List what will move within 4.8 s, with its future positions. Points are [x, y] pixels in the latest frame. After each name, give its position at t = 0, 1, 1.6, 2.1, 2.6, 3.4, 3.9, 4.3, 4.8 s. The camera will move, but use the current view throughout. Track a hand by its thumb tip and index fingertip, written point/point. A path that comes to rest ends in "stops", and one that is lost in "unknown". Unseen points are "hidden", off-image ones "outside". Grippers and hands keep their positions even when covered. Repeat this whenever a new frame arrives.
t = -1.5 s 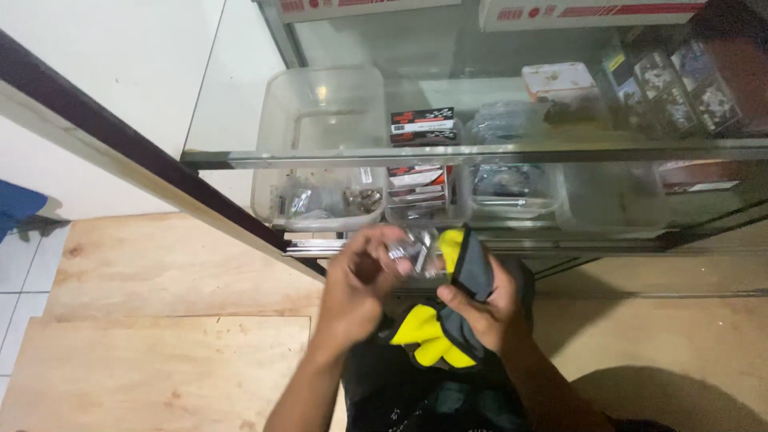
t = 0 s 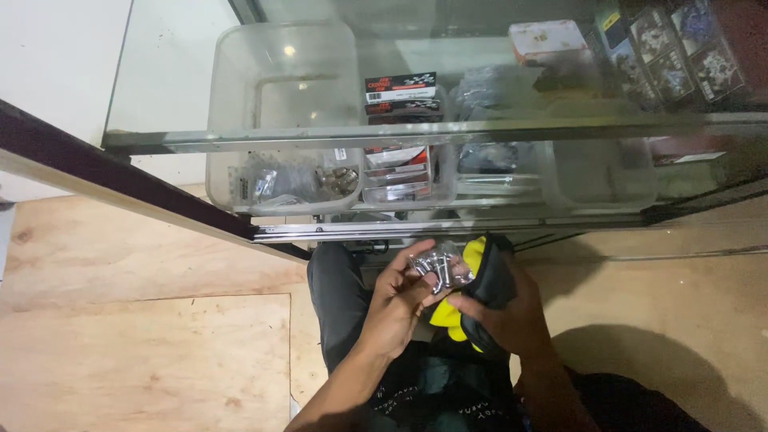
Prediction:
small clear bag of metal bolts: [440, 269] [437, 275] [432, 277] [442, 289] [441, 288] [422, 283] [430, 284] [436, 274] [433, 274]
yellow and gray cloth: [478, 293] [471, 304] [460, 300] [478, 282] [470, 290] [452, 308] [463, 300] [448, 324] [445, 322]
left hand: [434, 279]/[436, 245] [430, 275]/[431, 250] [418, 268]/[433, 256] [421, 279]/[440, 264] [413, 274]/[441, 261] [385, 263]/[440, 254] [383, 267]/[436, 256] [379, 263]/[433, 252] [379, 265]/[429, 252]
right hand: [459, 295]/[471, 263] [454, 294]/[470, 268] [459, 312]/[465, 302] [468, 301]/[480, 263] [462, 325]/[468, 277] [454, 317]/[451, 294] [454, 309]/[449, 289] [452, 345]/[441, 323] [446, 337]/[444, 308]

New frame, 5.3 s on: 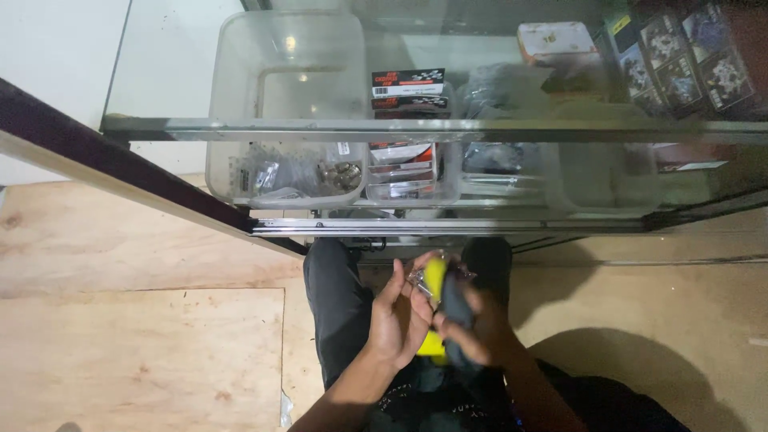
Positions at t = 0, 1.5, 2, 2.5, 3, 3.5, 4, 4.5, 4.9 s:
small clear bag of metal bolts: [425, 276] [454, 283] [448, 270] [449, 284] [454, 285] [444, 295] [440, 297] [441, 303] [445, 305]
yellow and gray cloth: [448, 306] [508, 274] [469, 314] [488, 318] [481, 323] [480, 312] stops
left hand: [395, 258]/[443, 252] [454, 290]/[461, 279] [441, 291]/[447, 269] [440, 309]/[451, 272] [437, 313]/[457, 278] [435, 317]/[457, 282] [435, 313]/[449, 277] [442, 321]/[461, 289] [444, 317]/[456, 291]
right hand: [447, 312]/[444, 290] [482, 271]/[499, 251] [460, 342]/[458, 305] [491, 336]/[481, 300] [489, 341]/[476, 307] [481, 326]/[469, 292] [476, 325]/[468, 286] [474, 336]/[461, 297] [469, 333]/[454, 291]

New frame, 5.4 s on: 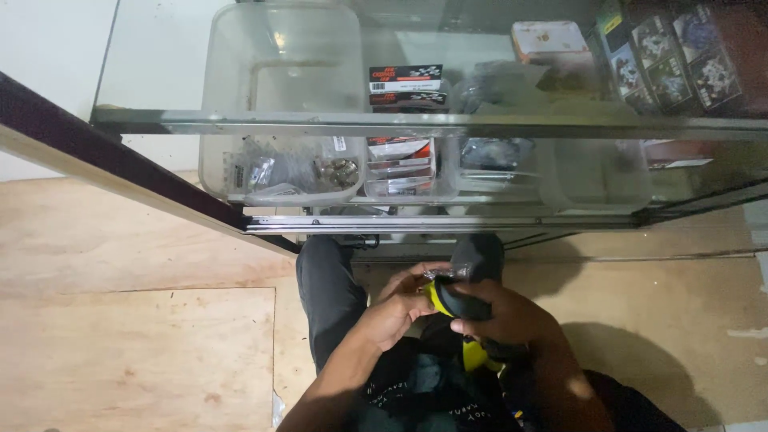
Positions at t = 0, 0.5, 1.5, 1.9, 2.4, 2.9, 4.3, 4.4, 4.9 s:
small clear bag of metal bolts: [436, 277] [438, 286] [439, 276] [440, 278] [440, 279] [459, 305] [465, 336] stops
yellow and gray cloth: [463, 310] [481, 304] [500, 295] [498, 308] [494, 314] [494, 328] [493, 350] [494, 352] [500, 349]
left hand: [430, 308]/[449, 268] [421, 311]/[447, 266] [447, 312]/[442, 257] [451, 309]/[445, 262] [447, 301]/[443, 264] [454, 319]/[461, 295] [465, 345]/[469, 324] [466, 350]/[471, 323] [463, 342]/[463, 316]
right hand: [461, 329]/[453, 293] [476, 325]/[465, 293] [498, 288]/[498, 282] [494, 309]/[493, 302] [488, 317]/[484, 302] [483, 314]/[484, 282] [479, 340]/[484, 310] [478, 342]/[485, 314] [487, 336]/[492, 307]

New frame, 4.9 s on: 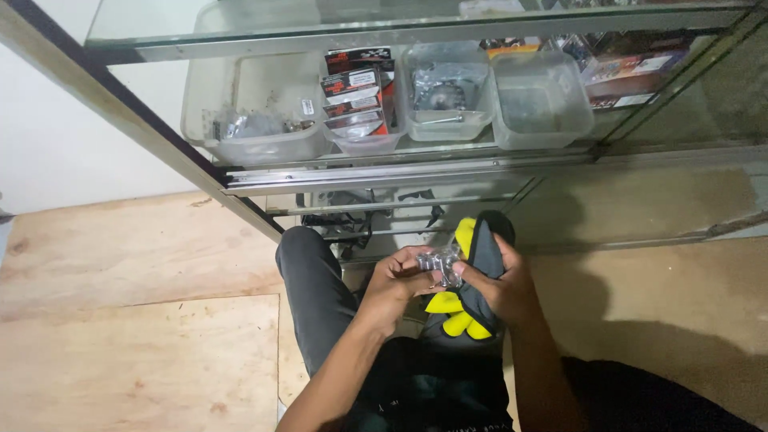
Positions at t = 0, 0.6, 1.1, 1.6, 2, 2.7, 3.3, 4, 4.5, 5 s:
small clear bag of metal bolts: [439, 266] [419, 233] [408, 236] [411, 233] [399, 236] [395, 224] [392, 230] [391, 235] [390, 232] [391, 248]
yellow and gray cloth: [474, 280] [435, 288] [433, 270] [419, 281] [443, 270] [425, 282] [413, 293] [412, 298] [424, 294] [427, 277]
left hand: [437, 275]/[436, 252] [403, 251]/[413, 230] [384, 240]/[408, 230] [379, 245]/[408, 237] [369, 237]/[398, 223] [377, 237]/[394, 216] [385, 237]/[394, 226] [389, 237]/[403, 232] [388, 239]/[396, 231] [401, 252]/[398, 232]
right hand: [459, 266]/[463, 241] [432, 295]/[441, 262] [425, 275]/[427, 271] [407, 296]/[403, 268] [430, 276]/[436, 271] [425, 287]/[439, 266] [411, 300]/[425, 293] [409, 308]/[413, 294] [420, 311]/[425, 291] [427, 292]/[431, 260]

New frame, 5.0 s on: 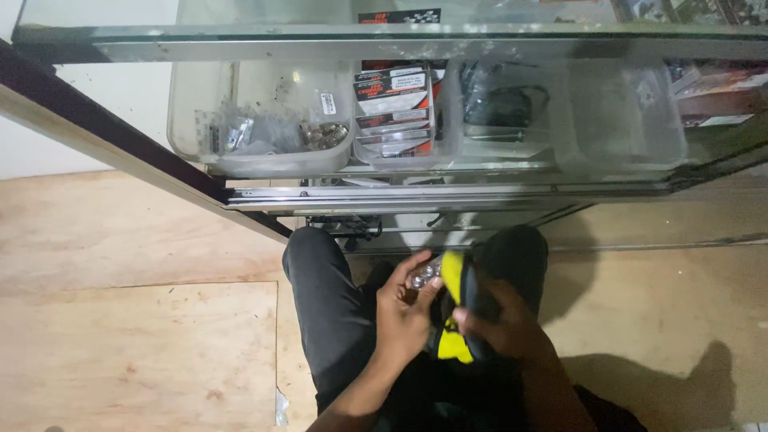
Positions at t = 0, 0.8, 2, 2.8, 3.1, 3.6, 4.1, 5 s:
small clear bag of metal bolts: [425, 274] [428, 278] [446, 285] [431, 278] [428, 281] [442, 279] [439, 279] [427, 281]
yellow and gray cloth: [461, 302] [450, 319] [476, 297] [462, 300] [459, 299] [451, 319] [439, 322] [456, 310]
left hand: [438, 280]/[434, 254] [434, 286]/[428, 256] [445, 303]/[434, 259] [427, 285]/[432, 252] [407, 272]/[432, 254] [410, 270]/[444, 260] [400, 269]/[439, 258] [399, 269]/[433, 253]
right hand: [461, 319]/[466, 284] [454, 318]/[455, 305] [474, 287]/[493, 250] [453, 319]/[454, 278] [453, 315]/[461, 276] [447, 348]/[435, 322] [448, 334]/[451, 296] [454, 320]/[457, 287]

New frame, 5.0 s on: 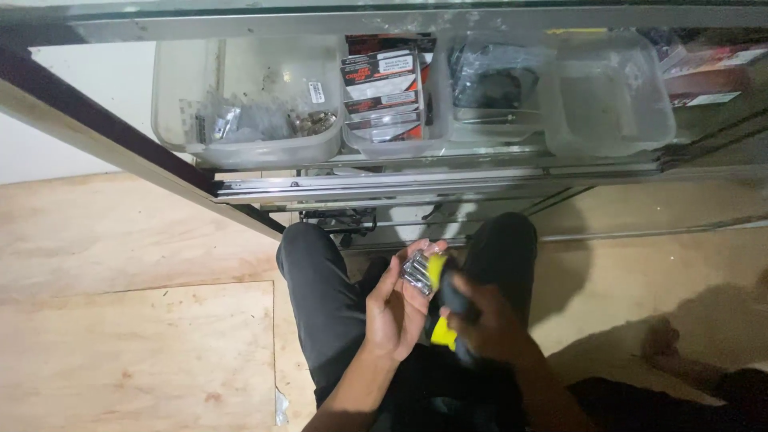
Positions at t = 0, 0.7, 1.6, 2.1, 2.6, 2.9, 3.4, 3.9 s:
small clear bag of metal bolts: [420, 270] [428, 268] [427, 273] [421, 279] [419, 273] [413, 264] [402, 259] [428, 254]
yellow and gray cloth: [451, 300] [444, 303] [457, 295] [441, 303] [453, 297] [459, 305] [460, 307] [460, 279]
left hand: [391, 259]/[426, 242] [395, 259]/[429, 241] [404, 263]/[427, 244] [410, 262]/[435, 248] [429, 270]/[433, 258] [421, 261]/[422, 247] [403, 255]/[405, 241] [413, 256]/[425, 235]
right hand: [449, 310]/[451, 277] [447, 318]/[443, 273] [448, 314]/[455, 280] [442, 315]/[430, 282] [445, 302]/[445, 251] [452, 309]/[447, 264] [451, 308]/[441, 272] [433, 271]/[457, 245]

